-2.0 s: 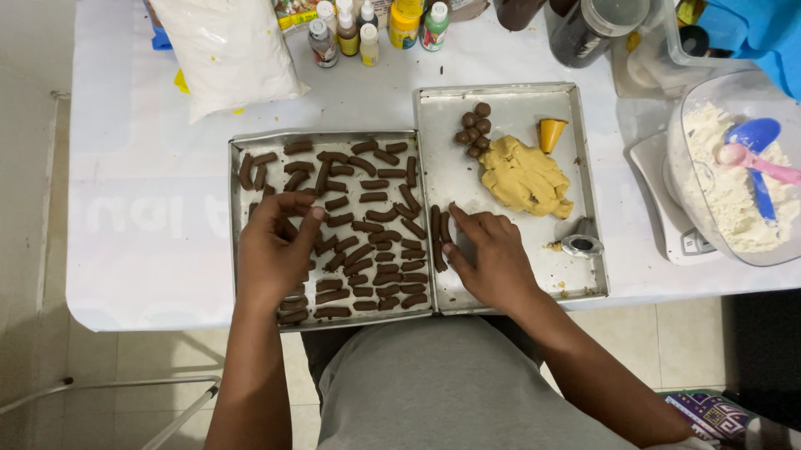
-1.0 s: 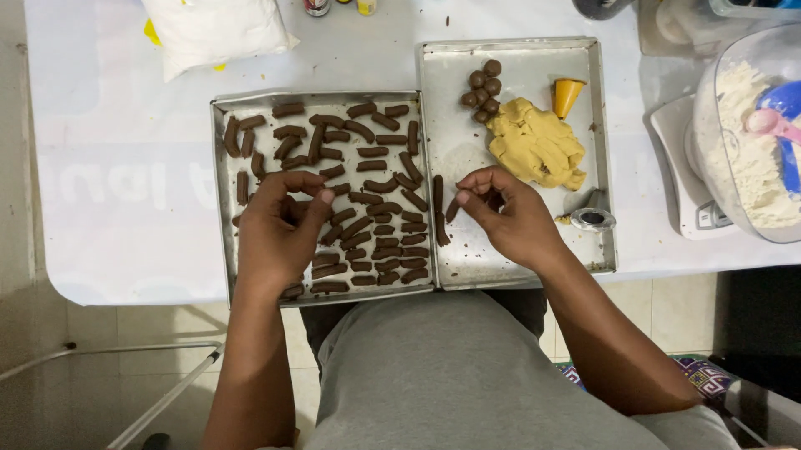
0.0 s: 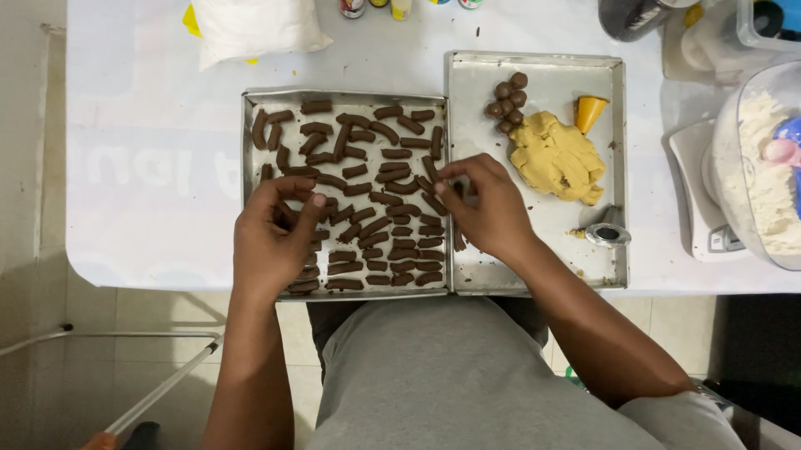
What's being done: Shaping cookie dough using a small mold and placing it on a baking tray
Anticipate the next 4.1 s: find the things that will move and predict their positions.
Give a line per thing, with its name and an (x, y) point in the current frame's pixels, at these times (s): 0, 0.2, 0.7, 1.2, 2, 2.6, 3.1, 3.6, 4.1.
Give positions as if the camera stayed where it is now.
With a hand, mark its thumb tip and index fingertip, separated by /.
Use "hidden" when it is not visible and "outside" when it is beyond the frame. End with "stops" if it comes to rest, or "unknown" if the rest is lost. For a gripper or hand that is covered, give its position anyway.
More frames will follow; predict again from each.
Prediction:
brown dough stick piece: (459, 239) (459, 239) (460, 231) (460, 229) (464, 233) (438, 250) (327, 187) stops
left hand: (323, 200)/(313, 189) (327, 193)/(318, 184) (334, 193)/(327, 184) (348, 195)/(342, 185) (360, 212)/(355, 200) (430, 267)/(438, 243) (330, 206)/(323, 185) (326, 204)/(320, 182) (319, 199)/(310, 178)
right hand: (441, 190)/(444, 176) (471, 207)/(469, 189) (465, 243)/(464, 220) (461, 243)/(466, 220) (471, 242)/(473, 224) (449, 270)/(450, 247) (469, 252)/(466, 234) (486, 209)/(485, 184) (465, 213)/(474, 198)

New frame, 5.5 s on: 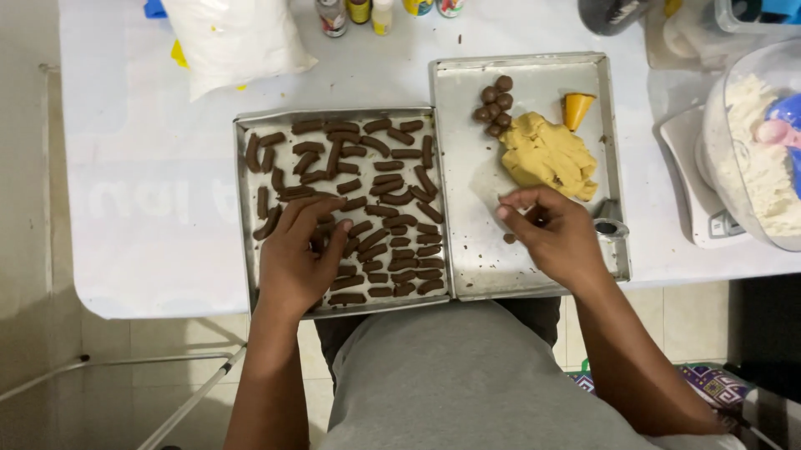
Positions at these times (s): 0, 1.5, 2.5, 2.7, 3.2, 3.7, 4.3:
left hand: (344, 218)/(344, 200) (433, 245)/(442, 225) (464, 269)/(475, 248) (465, 266)/(471, 246) (465, 267)/(470, 247) (464, 280)/(469, 259) (449, 281)/(453, 258)
right hand: (501, 211)/(506, 200) (504, 244)/(497, 230) (505, 259)/(498, 242) (515, 269)/(504, 242) (602, 254)/(588, 235) (542, 113)/(533, 92) (511, 113)/(514, 106)

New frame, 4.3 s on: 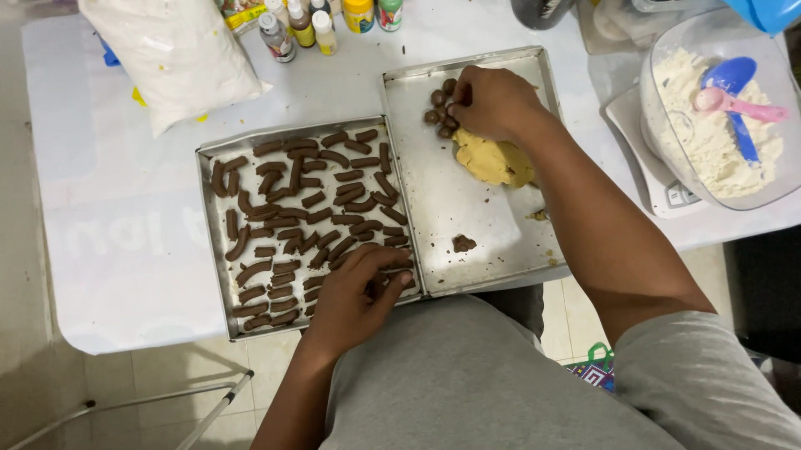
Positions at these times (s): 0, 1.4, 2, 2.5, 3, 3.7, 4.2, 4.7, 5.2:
yellow cone mold: hidden (525, 100) (493, 165) (471, 185) (491, 202) (482, 195) (452, 176) (457, 201) (466, 204)
brown dough ball: (461, 96) (556, 102) (537, 190) (527, 190) hidden hidden hidden (526, 216) (464, 201)
left hand: (408, 277)/(410, 255) (444, 272)/(452, 254) (478, 221)/(464, 168) (477, 201)/(477, 162) (486, 212)/(496, 181) (483, 205)/(481, 177) (451, 174)/(453, 160) (439, 179)/(466, 174) (445, 188)/(474, 191)
right hand: (459, 112)/(462, 105) (536, 100)/(538, 82) (523, 150)/(515, 165) (492, 212)/(487, 172) (503, 198)/(505, 193) (507, 191)/(505, 199) (479, 232)/(471, 216) (508, 222)/(522, 192) (471, 219)/(477, 178)

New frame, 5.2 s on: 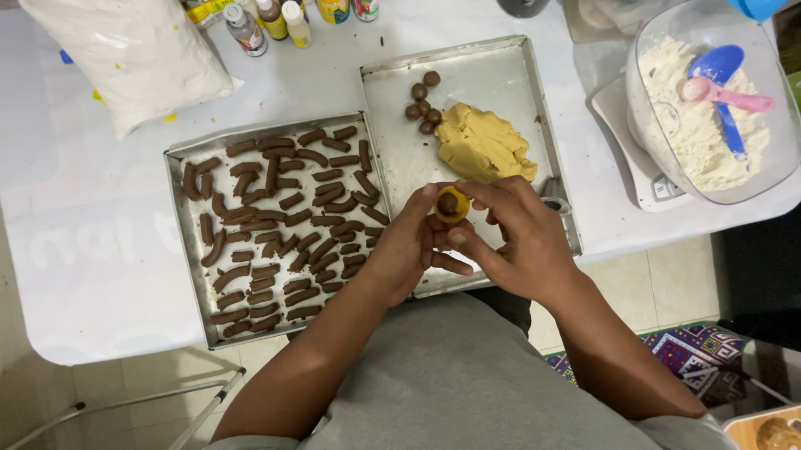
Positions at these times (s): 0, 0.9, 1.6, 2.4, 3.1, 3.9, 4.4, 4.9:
yellow cone mold: (451, 205) (454, 230) (445, 223) (431, 205) (436, 205) (439, 217) stops
left hand: (429, 188)/(459, 190) (449, 226)/(466, 219) (444, 243)/(463, 225) (431, 228)/(441, 227) (446, 236)/(453, 214) (458, 249)/(457, 212) stops
right hand: (455, 223)/(460, 180) (474, 225)/(466, 225) (480, 217)/(469, 237) (458, 226)/(454, 238) (456, 231)/(461, 225) (460, 238)/(469, 233) (459, 232)/(467, 235) (455, 230)/(464, 234)

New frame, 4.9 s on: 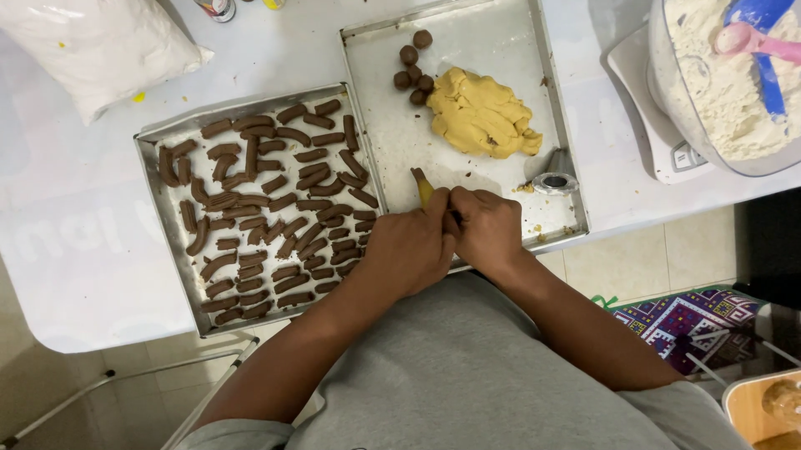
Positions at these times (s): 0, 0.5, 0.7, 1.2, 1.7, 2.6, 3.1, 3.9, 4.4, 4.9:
yellow cone mold: (425, 193) (424, 192) (425, 193) (427, 195) (453, 203) (484, 210) (478, 241) (470, 236) (464, 227) (461, 226)
ridged brown dough stick: (417, 174) (414, 171) (413, 169) (415, 172) (421, 178) (386, 173) (269, 182) (260, 182) (187, 197) (179, 178)
left hand: (447, 233)/(444, 191) (446, 231)/(442, 190) (446, 235)/(441, 192) (450, 227)/(443, 195) (395, 179)/(416, 160) (382, 189)/(381, 167) (256, 182)/(266, 165) (260, 189)/(256, 170) (201, 205)/(179, 194) (190, 185)/(172, 178)
right hand: (449, 210)/(459, 215) (452, 206)/(457, 213) (450, 209)/(456, 212) (451, 213)/(457, 208) (449, 204)/(475, 206) (487, 212)/(479, 187) (472, 242)/(451, 232) (469, 243)/(451, 219) (466, 239)/(450, 209) (458, 241)/(442, 208)

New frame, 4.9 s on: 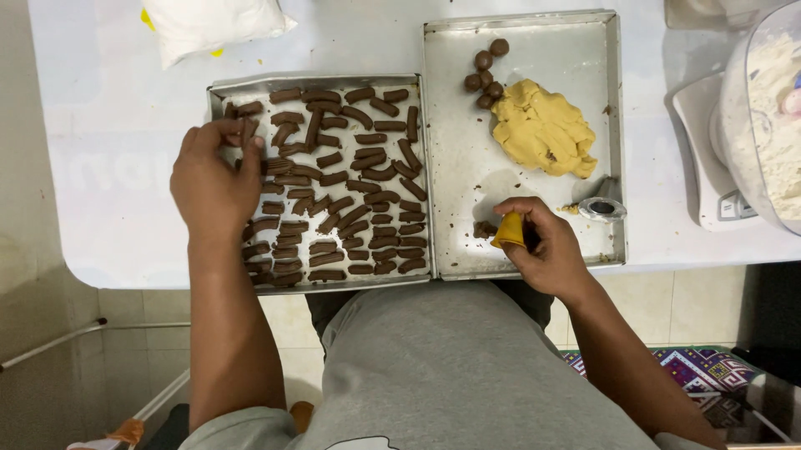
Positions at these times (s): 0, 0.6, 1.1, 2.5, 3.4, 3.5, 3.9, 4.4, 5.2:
yellow cone mold: (509, 230) (510, 227) (492, 235) (438, 179) (438, 183) (439, 186) (468, 205) (486, 221) (492, 217)
brown dough scrap lump: (483, 230) (483, 230) hidden (486, 225) (506, 217) (505, 218) (505, 216) (530, 223) (491, 217)
ridged brown dough stick: (248, 132) (258, 126) (267, 122) stops
left hand: (255, 142)/(240, 132) (239, 120)/(226, 118) (458, 252)/(474, 208) (450, 200)/(438, 171) (449, 207)/(438, 175) (451, 209)/(439, 176) (473, 224)/(469, 187) (481, 231)/(487, 201) (488, 234)/(490, 202)
right hand: (502, 244)/(494, 209) (507, 240)/(501, 207) (482, 247)/(478, 207) (504, 265)/(488, 245) (522, 246)/(520, 228) (520, 237)/(519, 224) (509, 222)/(505, 210) (526, 221)/(525, 215) (505, 238)/(503, 214)

